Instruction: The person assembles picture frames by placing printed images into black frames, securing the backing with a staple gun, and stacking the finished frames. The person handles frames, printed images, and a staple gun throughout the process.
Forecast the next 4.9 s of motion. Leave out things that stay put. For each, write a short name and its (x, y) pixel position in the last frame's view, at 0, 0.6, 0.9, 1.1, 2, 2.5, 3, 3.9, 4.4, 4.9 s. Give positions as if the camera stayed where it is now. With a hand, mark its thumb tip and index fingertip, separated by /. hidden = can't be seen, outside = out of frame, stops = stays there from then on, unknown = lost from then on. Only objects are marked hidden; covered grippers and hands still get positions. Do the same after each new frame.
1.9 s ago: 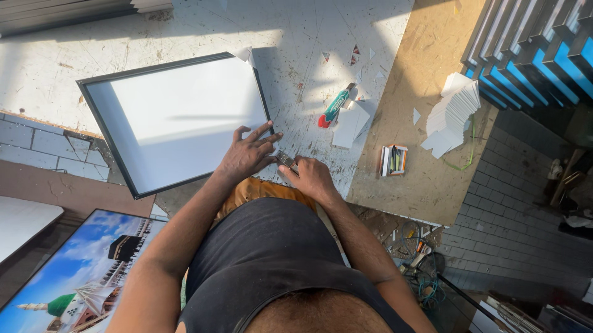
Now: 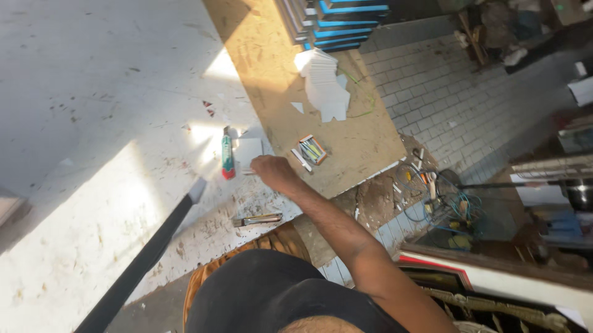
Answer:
black picture frame with clock tower print: (139, 264) outside outside outside outside outside (93, 272) (96, 262) (94, 262) (72, 270)
metal stapler: (258, 220) (258, 220) (258, 220) (258, 220) (258, 220) (258, 220) (247, 224) (206, 244) (213, 243) (238, 233)
white card corner protector: (248, 159) (184, 215) (114, 274) (114, 276) (156, 283) (97, 297) (188, 241) (190, 240) (190, 240) (183, 236)
left hand: (120, 299)/(83, 295) (110, 296)/(46, 289) (118, 295)/(33, 299) (110, 295)/(24, 325) (149, 309)/(116, 287) (99, 319)/(73, 308) (198, 244)/(188, 246) (206, 247)/(199, 244) (192, 268)/(176, 256) outside
right hand: (259, 169)/(259, 169) (209, 220)/(208, 200) (151, 252)/(144, 237) (151, 253)/(141, 241) (130, 261)/(145, 273) (224, 229)/(225, 212) (248, 233)/(260, 217) (214, 245)/(229, 234) (226, 245)/(240, 231) (246, 183)/(249, 167)

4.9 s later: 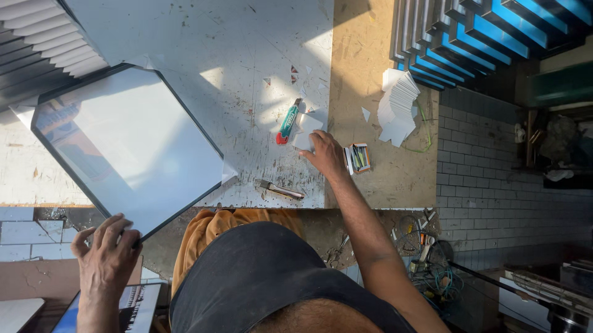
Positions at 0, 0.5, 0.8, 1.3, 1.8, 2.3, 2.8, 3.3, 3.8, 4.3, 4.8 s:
black picture frame with clock tower print: (128, 153) (182, 222) (175, 221) (175, 226) (173, 230) (177, 237) (183, 216) (150, 177) (155, 172) (158, 173) (160, 172)
metal stapler: (280, 190) (280, 190) (280, 190) (280, 190) (280, 190) (278, 189) (276, 189) (275, 189) (269, 185) stops
white card corner protector: (228, 173) (287, 190) (304, 195) hidden hidden hidden hidden (194, 103) stops
white card corner protector: (307, 132) (309, 132) (317, 122) (257, 206) (230, 204) (258, 234) (247, 207) (246, 178) hidden hidden hidden
left hand: (139, 242)/(135, 236) (134, 263)/(111, 252) (183, 231)/(169, 210) (252, 230)/(212, 195) (246, 225)/(228, 221) (256, 249)/(236, 213) (238, 226)/(233, 197) (248, 183)/(242, 180) (255, 188)/(246, 182) stops
right hand: (300, 155)/(311, 142) (314, 139)/(318, 140) (329, 128)/(333, 127) (291, 202)/(300, 187) (282, 204)/(289, 193) (266, 209)/(266, 215) (279, 160)/(278, 171) (272, 200)/(286, 186) (270, 190)/(283, 186) (261, 188)/(275, 186) (264, 187)/(278, 183)

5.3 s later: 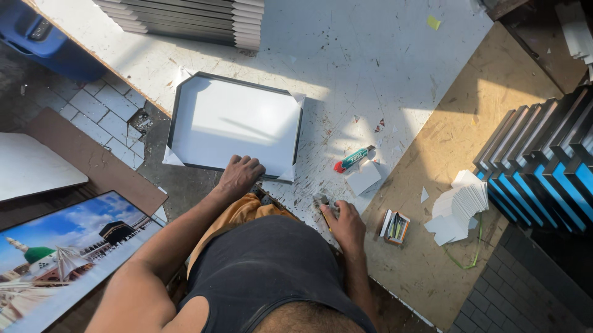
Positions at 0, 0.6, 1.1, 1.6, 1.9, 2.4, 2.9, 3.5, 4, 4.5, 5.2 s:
black picture frame with clock tower print: (235, 127) (323, 93) (298, 112) outside outside outside outside hidden hidden hidden hidden
metal stapler: (326, 207) (337, 218) stops
white card corner protector: (298, 99) outside outside outside outside outside outside hidden hidden hidden hidden
white card corner protector: (288, 174) (173, 83) (197, 134) (134, 41) outside outside outside hidden hidden hidden hidden
left hand: (264, 176)/(264, 172) (229, 124)/(231, 107) (166, 115)/(201, 91) (100, 7)/outside outside outside (91, 5)/outside (249, 143)/(244, 117) (288, 166)/(291, 135) (288, 163)/(291, 137) (314, 106)/(314, 77)
right hand: (325, 209)/(340, 207) (342, 202)/(346, 181) (380, 189)/(370, 168) (377, 64)/(350, 47) outside (327, 12)/(323, 2) (312, 60)/(302, 54) (482, 176)/(448, 146) outside outside (439, 196)/(437, 190)

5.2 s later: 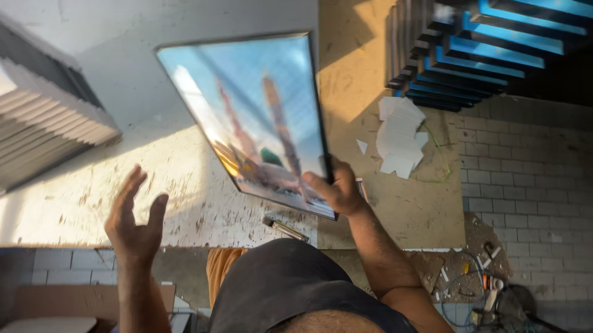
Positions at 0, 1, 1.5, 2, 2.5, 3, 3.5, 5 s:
black picture frame with mosque print: (258, 125) (155, 251) (149, 244) (156, 249) (171, 254) (173, 254) (143, 229) (186, 210)
metal stapler: (286, 229) (286, 229) (286, 229) (286, 229) (285, 225) (284, 221) (282, 217) (270, 220)
white card corner protector: hidden (306, 174) (316, 172) (264, 209) (263, 223) (254, 244) (232, 222) hidden
left hand: (164, 194)/(144, 177) (132, 270)/(120, 239) (205, 245)/(177, 211) (209, 241)/(166, 221) (215, 253)/(193, 244) (214, 259)/(201, 235) (218, 237)/(210, 229) (270, 225)/(263, 220)
right hand: (307, 177)/(307, 171) (296, 182)/(300, 181) (286, 193)/(286, 183) (240, 222)/(238, 207) (240, 238)/(236, 215) (211, 218)/(219, 229) (280, 226)/(296, 212) (277, 225)/(291, 220)

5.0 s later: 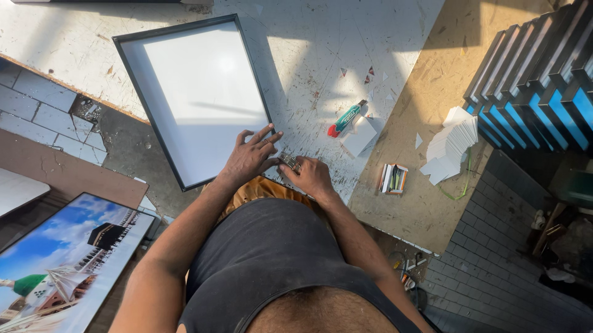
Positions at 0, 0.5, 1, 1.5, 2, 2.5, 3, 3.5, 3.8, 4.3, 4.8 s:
black picture frame with mosque print: (196, 100) (193, 94) (207, 111) (219, 161) (210, 165) (214, 167) (220, 170) (215, 173) (219, 159) (206, 114) (192, 93)
metal stapler: (291, 165) (322, 187) (322, 187) (322, 187) (322, 187) (322, 187) (322, 187) (318, 178) (315, 173) (311, 165) (302, 163)
white card corner protector: hidden (271, 147) (323, 136) (355, 172) hidden hidden hidden hidden hidden (308, 80) (265, 44)
white card corner protector: (359, 136) (359, 136) (364, 135) (379, 136) (306, 259) hidden hidden hidden (445, 280) (358, 141) (291, 132)
left hand: (278, 165)/(271, 155) (176, 173)/(181, 174) (177, 184)/(177, 176) (236, 175)/(228, 147) (304, 203)/(295, 150) (294, 190)/(271, 185) (295, 199)/(286, 178) (302, 225)/(298, 197) (303, 215)/(315, 183) (293, 160)/(291, 141) (278, 149)/(274, 142)
right hand: (284, 169)/(297, 170) (327, 157)/(343, 154) (350, 150)/(355, 145) (388, 140)/(388, 138) (363, 187)/(381, 174) (330, 182)/(343, 173) (322, 190)/(336, 178) (312, 184)/(315, 197) (306, 159)/(313, 184) (301, 168)/(317, 154) (295, 172)/(310, 176)

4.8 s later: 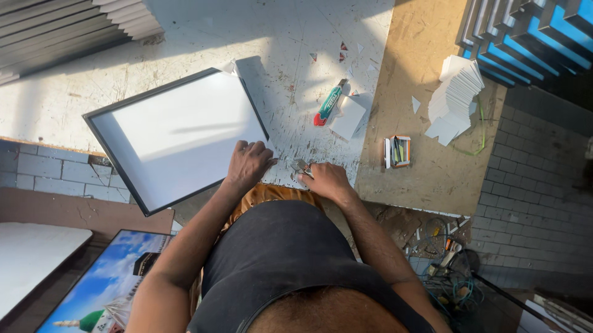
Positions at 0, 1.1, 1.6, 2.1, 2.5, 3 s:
black picture frame with mosque print: (178, 137) (177, 143) (178, 140) (181, 137) (167, 136) (161, 173)
metal stapler: (304, 169) (289, 166) (296, 167) (315, 164) (318, 174) (318, 174)
white card corner protector: (271, 153) hidden (273, 155) (272, 156) (258, 159) (260, 71)
left hand: (275, 163)/(268, 157) (278, 168)/(269, 160) (278, 171)/(272, 146) (243, 187)/(229, 163) (137, 204)/(139, 209) (128, 229)/(107, 218)
right hand: (300, 179)/(316, 178) (282, 172)/(297, 171) (292, 176)/(307, 174) (307, 172)/(322, 172) (322, 151)/(339, 141) (339, 137)/(341, 132)

